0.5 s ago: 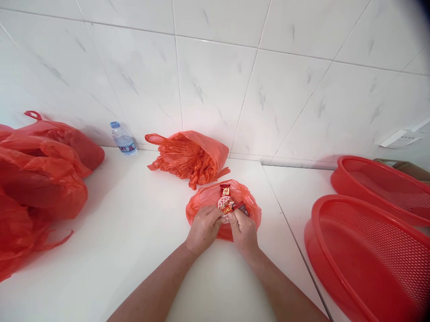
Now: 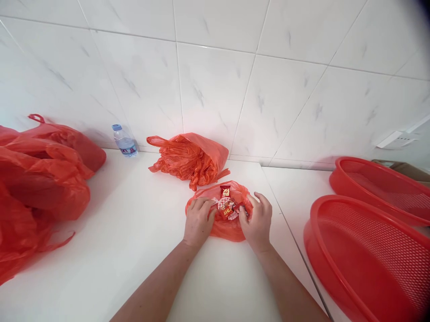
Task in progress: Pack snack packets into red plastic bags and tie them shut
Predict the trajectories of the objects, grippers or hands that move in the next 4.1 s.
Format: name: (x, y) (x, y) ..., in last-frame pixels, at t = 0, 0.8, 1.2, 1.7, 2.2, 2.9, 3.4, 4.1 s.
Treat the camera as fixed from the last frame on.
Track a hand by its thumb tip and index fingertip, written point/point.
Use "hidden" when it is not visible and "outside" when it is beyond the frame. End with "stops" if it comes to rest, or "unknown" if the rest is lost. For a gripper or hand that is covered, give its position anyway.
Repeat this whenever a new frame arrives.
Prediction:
red plastic bag with snacks: (222, 213) (222, 215) (235, 209) (236, 210) (231, 202) (226, 217) (228, 224) (223, 234)
left hand: (213, 208)/(216, 203) (187, 205)/(184, 194) (187, 185)/(189, 181) (190, 187)/(183, 169) (212, 206)/(208, 189) (204, 203)/(204, 198) unknown
right hand: (244, 206)/(247, 197) (259, 202)/(259, 212) (298, 182)/(292, 185) (318, 196)/(305, 185) (251, 206)/(253, 187) (254, 200)/(247, 197) (254, 201)/(249, 201) (229, 216)/(220, 205)

